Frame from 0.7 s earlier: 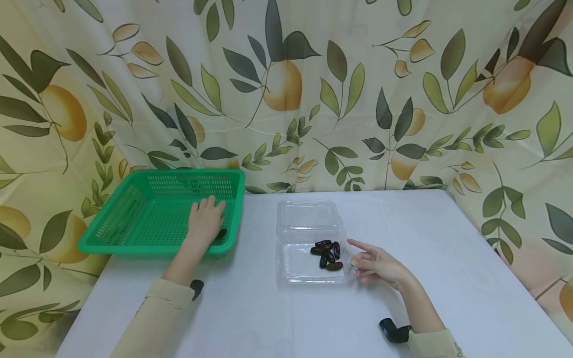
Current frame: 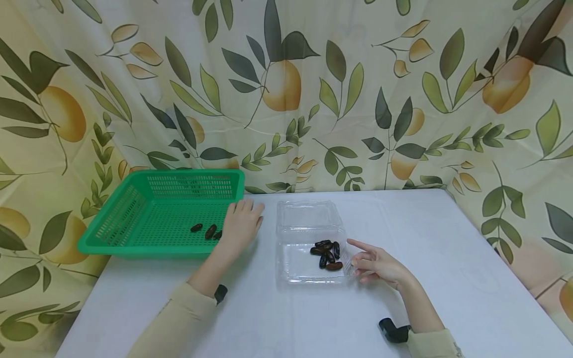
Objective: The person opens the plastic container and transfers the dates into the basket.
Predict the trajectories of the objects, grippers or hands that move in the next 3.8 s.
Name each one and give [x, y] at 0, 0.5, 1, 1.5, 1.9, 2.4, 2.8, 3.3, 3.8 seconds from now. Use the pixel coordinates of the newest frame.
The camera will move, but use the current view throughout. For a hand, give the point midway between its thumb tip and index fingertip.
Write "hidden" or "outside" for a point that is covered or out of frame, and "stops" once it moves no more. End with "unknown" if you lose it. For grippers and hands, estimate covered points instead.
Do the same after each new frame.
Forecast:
left hand: [272, 212] [301, 228] [320, 243] [326, 248] [326, 248] [324, 250] [325, 249] [326, 246] [324, 242]

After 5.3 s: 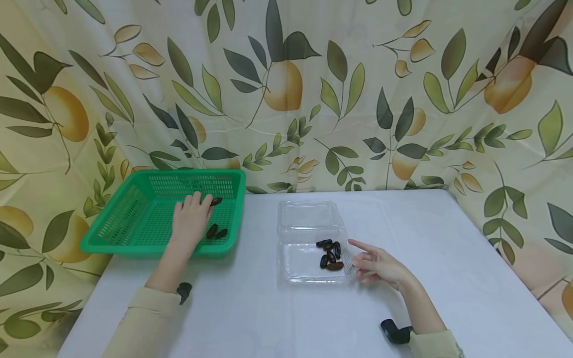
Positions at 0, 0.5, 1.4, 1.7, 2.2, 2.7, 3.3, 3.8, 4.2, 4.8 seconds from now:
dark date: [216, 202] [184, 203] [170, 214] [170, 218] [165, 224] stops
left hand: [223, 204] [191, 205] [177, 214] [177, 216] [179, 217] [185, 211] [219, 202] [257, 207] [283, 224] [310, 247]

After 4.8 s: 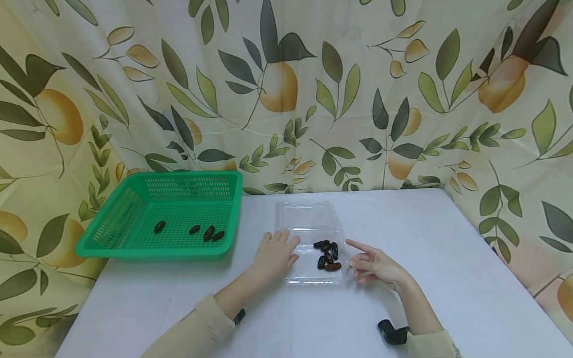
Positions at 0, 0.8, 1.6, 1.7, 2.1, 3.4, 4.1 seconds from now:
dark date: [321, 263] [321, 263] [318, 260] [318, 259] [318, 255] [297, 223] [242, 205]
left hand: [308, 248] [331, 261] [331, 259] [329, 258] [325, 256] [302, 226] [249, 208]

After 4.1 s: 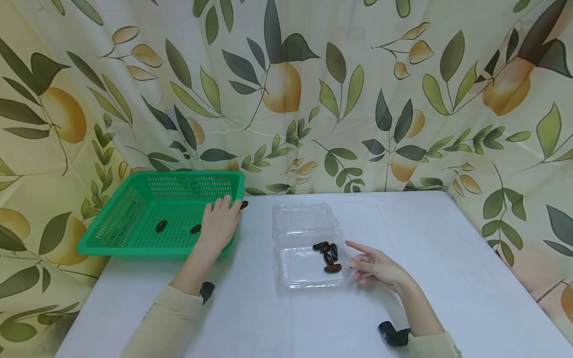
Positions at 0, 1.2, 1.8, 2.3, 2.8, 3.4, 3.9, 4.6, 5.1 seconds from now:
dark date: [244, 205] [184, 210] [184, 218] [188, 226] stops
left hand: [251, 209] [193, 210] [192, 217] [191, 218] [203, 209] [243, 207] [287, 227] [323, 256] [334, 262]

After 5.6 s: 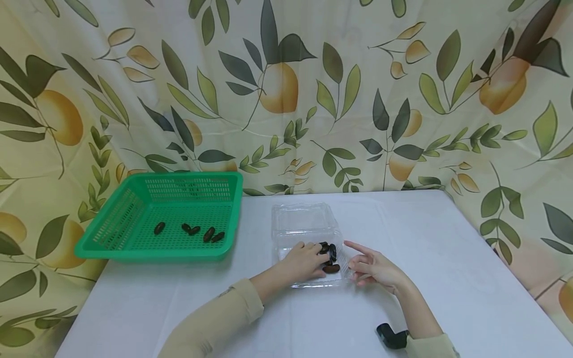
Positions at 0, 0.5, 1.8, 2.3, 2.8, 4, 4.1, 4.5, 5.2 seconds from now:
reddish-brown date: [331, 268] [332, 268] [320, 251] [279, 228] [247, 206] [217, 211] [218, 212] [217, 223] [217, 223]
left hand: [336, 267] [337, 268] [321, 252] [277, 229] [249, 210] [219, 213] [221, 213] [224, 212] [240, 202]

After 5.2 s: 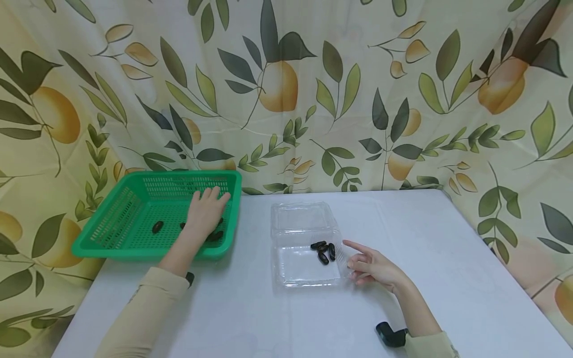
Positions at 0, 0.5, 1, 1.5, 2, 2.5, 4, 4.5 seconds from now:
dark date: [322, 258] [322, 258] [322, 258] [322, 258] [324, 260] [323, 260] [322, 244] [292, 227]
left hand: [239, 200] [267, 206] [309, 230] [329, 247] [333, 256] [331, 257] [328, 245] [299, 226]

